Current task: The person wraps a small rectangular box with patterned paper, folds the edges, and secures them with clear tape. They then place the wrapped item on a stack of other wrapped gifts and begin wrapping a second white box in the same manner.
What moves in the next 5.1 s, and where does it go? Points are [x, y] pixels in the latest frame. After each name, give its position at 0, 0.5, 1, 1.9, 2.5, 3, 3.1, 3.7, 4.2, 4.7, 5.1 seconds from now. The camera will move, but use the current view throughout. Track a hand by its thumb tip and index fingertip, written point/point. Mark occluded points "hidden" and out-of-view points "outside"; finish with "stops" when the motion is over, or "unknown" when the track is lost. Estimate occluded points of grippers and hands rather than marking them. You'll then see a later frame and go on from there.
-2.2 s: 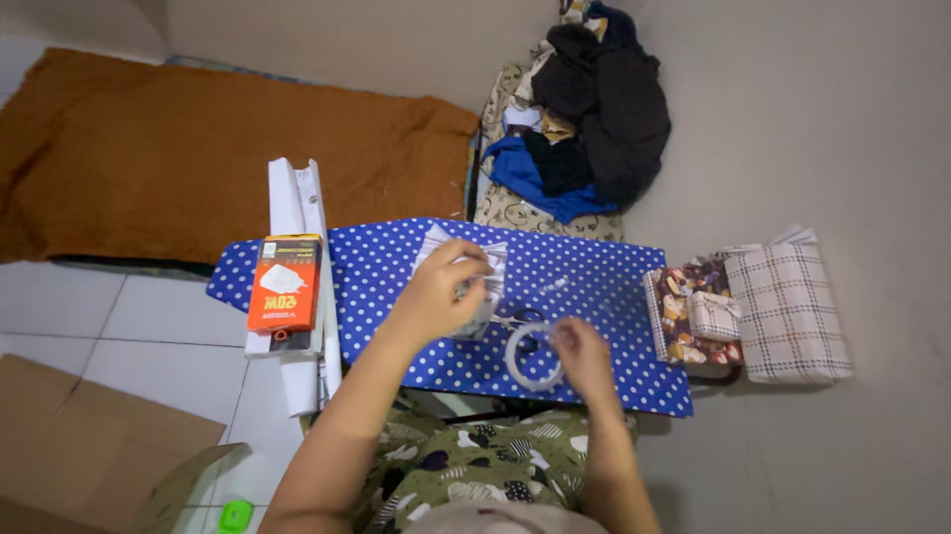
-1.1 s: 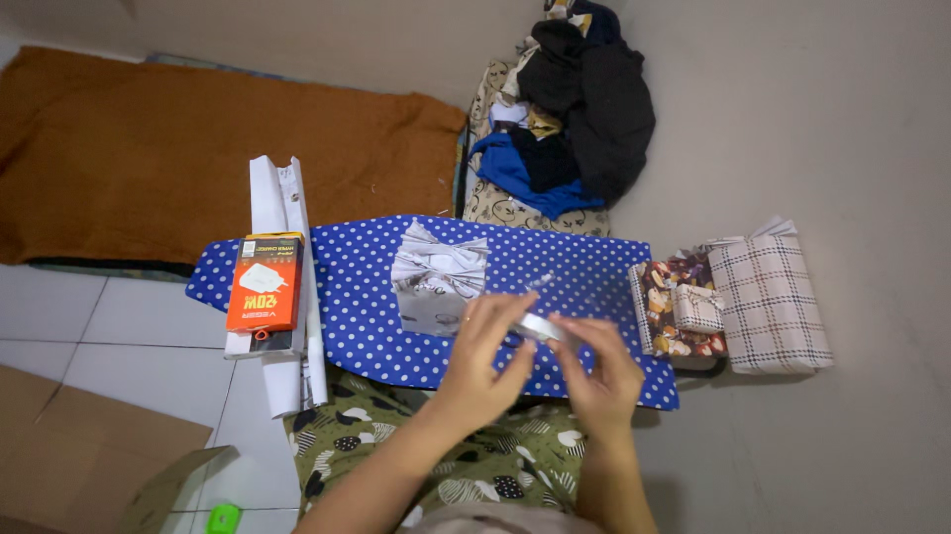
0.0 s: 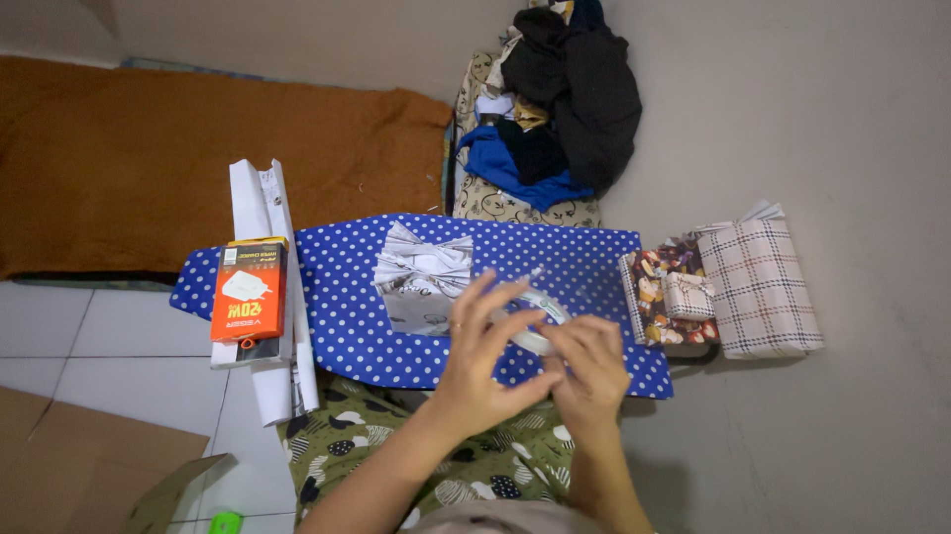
clear tape roll: [532, 320] [532, 326] [524, 328] [530, 337] [532, 342] [532, 342] [534, 341] [547, 323] [564, 311] [569, 309] [562, 317]
left hand: [550, 368]/[536, 318] [502, 340]/[513, 313] [528, 352]/[518, 337] [513, 356]/[527, 350] [514, 354]/[528, 354] [516, 348]/[528, 352] [515, 349]/[528, 352] [528, 344]/[514, 331] [527, 335]/[523, 324] [533, 335]/[526, 318] [526, 346]/[536, 303]
right hand: [547, 351]/[546, 325] [571, 335]/[567, 308] [551, 340]/[548, 320] [547, 348]/[543, 327] [549, 347]/[546, 326] [548, 347]/[545, 326] [549, 345]/[547, 325] [559, 342]/[562, 323] [558, 344]/[560, 328] [554, 343]/[555, 328] [564, 346]/[571, 327]

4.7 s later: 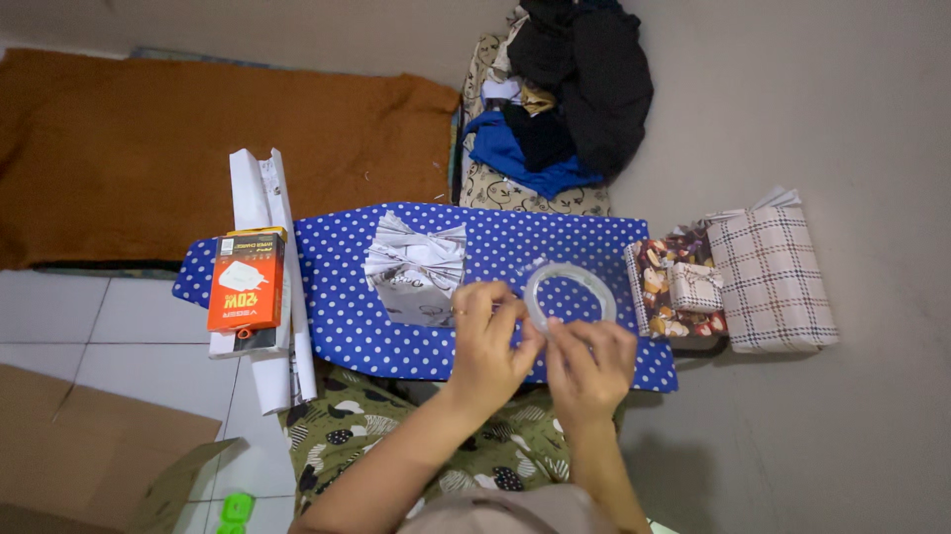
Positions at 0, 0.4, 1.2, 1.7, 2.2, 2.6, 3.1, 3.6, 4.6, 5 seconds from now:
clear tape roll: [569, 301] [562, 308] [550, 326] [537, 336] [536, 334] [549, 319] [564, 304] [555, 309] [557, 304] [548, 317]
left hand: [532, 328]/[524, 310] [524, 339]/[534, 295] [534, 353]/[557, 325] [529, 353]/[534, 340] [523, 351]/[534, 341] [521, 345]/[514, 318] [523, 327]/[518, 317] [521, 330]/[510, 319] [514, 326]/[508, 321] [513, 325]/[513, 327]
right hand: [554, 335]/[555, 321] [565, 339]/[571, 320] [558, 350]/[568, 335] [554, 354]/[555, 335] [553, 348]/[552, 326] [562, 340]/[562, 324] [553, 335]/[553, 322] [548, 342]/[548, 325] [563, 333]/[565, 321] [580, 333]/[579, 312]

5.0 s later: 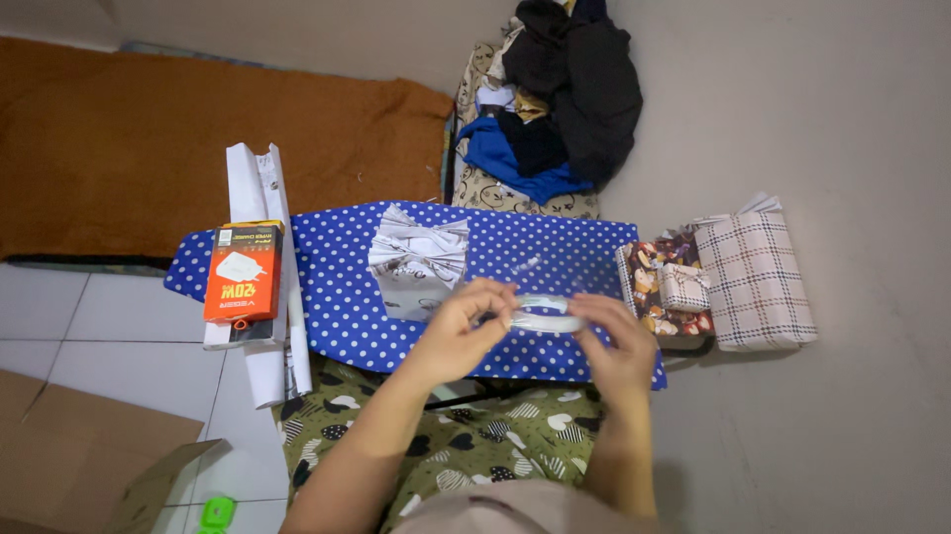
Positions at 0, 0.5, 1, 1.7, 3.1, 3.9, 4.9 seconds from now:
clear tape roll: [545, 313] [547, 313] [535, 315] [522, 314] [502, 305] hidden [494, 327]
black-handled scissors: hidden hidden hidden hidden [576, 323] [541, 327] hidden
left hand: [511, 319]/[511, 321] [492, 311]/[497, 319] [497, 312]/[499, 317] [470, 296]/[484, 291] [487, 299]/[492, 298] [485, 329]/[502, 319] [474, 332]/[478, 316]
right hand: [576, 329]/[575, 308] [576, 314]/[570, 297] [555, 319]/[553, 298] [518, 317]/[516, 310] [566, 319]/[571, 320] [526, 326]/[522, 321] [533, 317]/[533, 308]

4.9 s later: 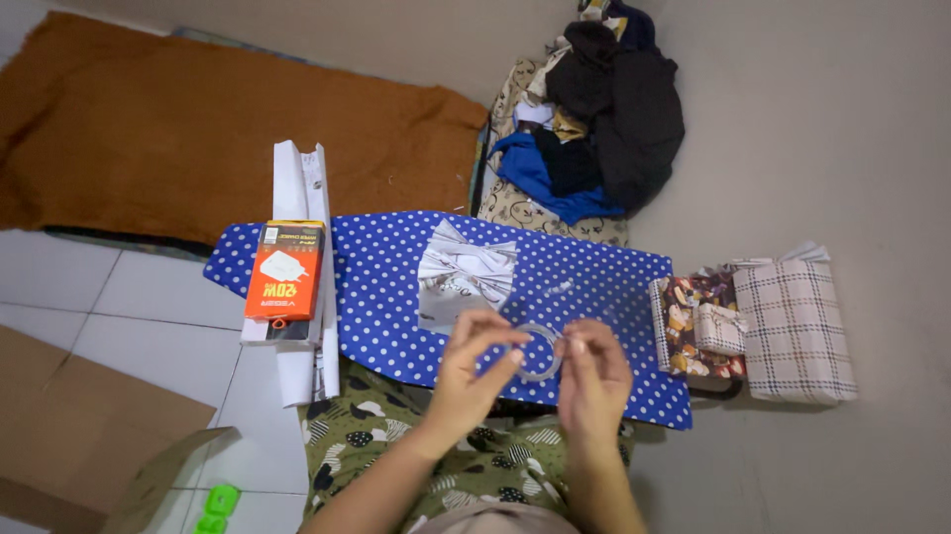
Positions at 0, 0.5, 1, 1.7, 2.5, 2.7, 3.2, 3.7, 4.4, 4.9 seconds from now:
left hand: [518, 355]/[524, 340] [517, 319]/[519, 293] [499, 273]/[500, 261] [490, 282]/[487, 272] [490, 287]/[488, 282] [490, 287]/[490, 281] [491, 291]/[485, 283] stops
right hand: [576, 344]/[577, 336] [546, 332]/[551, 320] [574, 309]/[575, 298] [524, 296]/[520, 281] [504, 285]/[509, 269] [498, 286]/[503, 277] [502, 289]/[505, 280] [519, 293]/[525, 266] [505, 283]/[520, 251] [502, 298]/[502, 280]

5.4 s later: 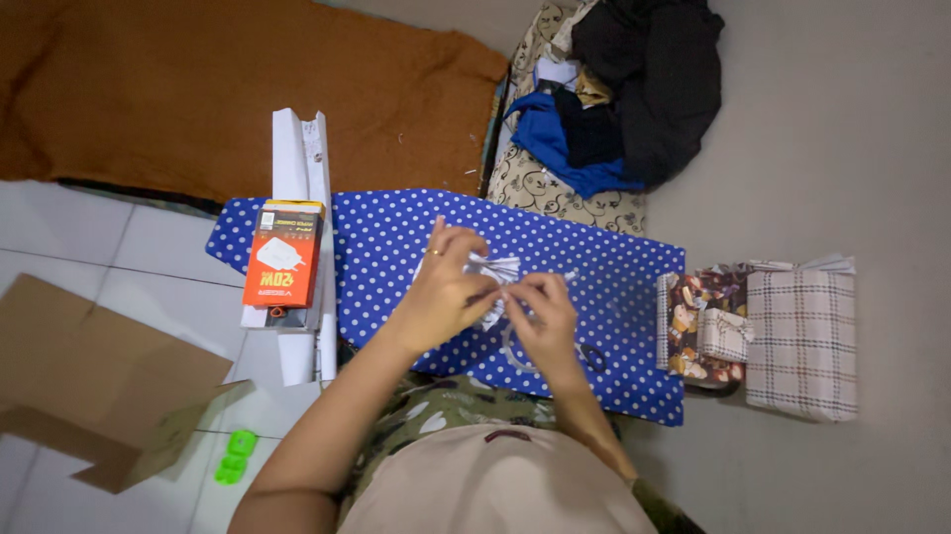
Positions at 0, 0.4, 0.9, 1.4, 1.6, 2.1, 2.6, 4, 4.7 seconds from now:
white patterned gift with pleated bow: [471, 285] [469, 284] [460, 280] [481, 288] [496, 281] [582, 261] [756, 371] [636, 298] [602, 284]
large plaid wrapped gift: [801, 341] [801, 341] [801, 341] [801, 341] [801, 341] [801, 341] [801, 341] [801, 341] [766, 330]
left hand: [498, 301]/[491, 286] [493, 294]/[489, 285] [420, 294]/[422, 254] [449, 315]/[443, 252] [473, 311]/[452, 252] [552, 292]/[537, 216] [644, 337]/[675, 289] [598, 310]/[638, 263] [568, 304]/[593, 265]
right hand: [507, 296]/[509, 288] [505, 297]/[507, 288] [497, 299]/[500, 282] [521, 295]/[525, 264] [570, 290]/[594, 254] [563, 313]/[616, 274] [700, 394]/[737, 383] [707, 407]/[740, 409] [745, 351]/[818, 350]

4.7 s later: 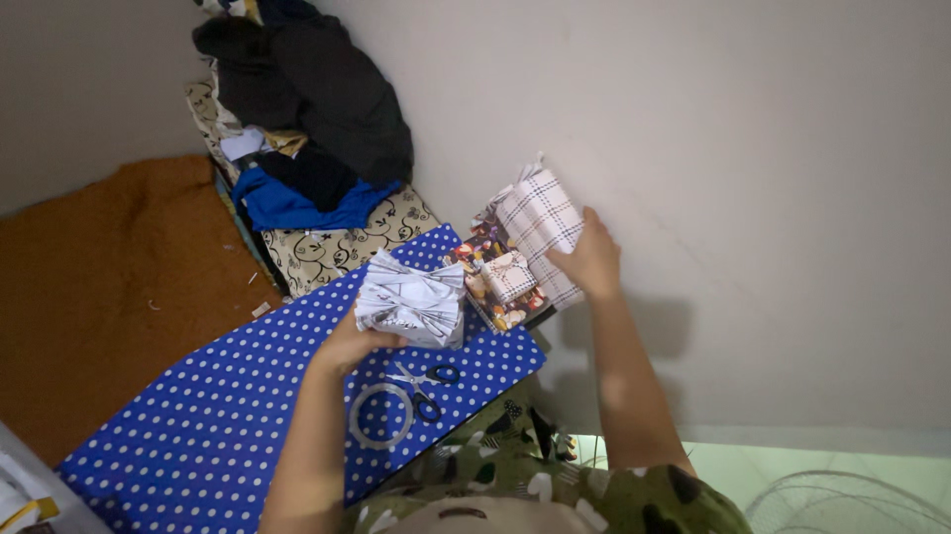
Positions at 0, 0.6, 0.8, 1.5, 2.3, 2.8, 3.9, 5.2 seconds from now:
white patterned gift with pleated bow: [412, 303] [392, 317] [388, 269] [501, 195] [518, 189] [518, 199] [557, 168] [557, 168]
large plaid wrapped gift: [544, 230] [579, 210] [591, 219] [584, 234] [591, 225] stops
small plaid wrapped gift: [508, 276] [508, 276] [508, 276] [508, 276] [508, 276] [508, 276] [529, 273] [488, 344]
left hand: [401, 343]/[396, 292] [395, 362]/[396, 325] [396, 316]/[381, 270] [527, 233]/[488, 188] [530, 231]/[496, 174] [513, 237]/[487, 183] [293, 465]/[285, 453] outside
right hand: [549, 254]/[588, 209] [552, 250]/[613, 227] [559, 258]/[614, 241] [553, 273]/[616, 265] [562, 295]/[614, 281] [571, 307]/[628, 296] [524, 281]/[553, 254] [307, 491]/[301, 487]

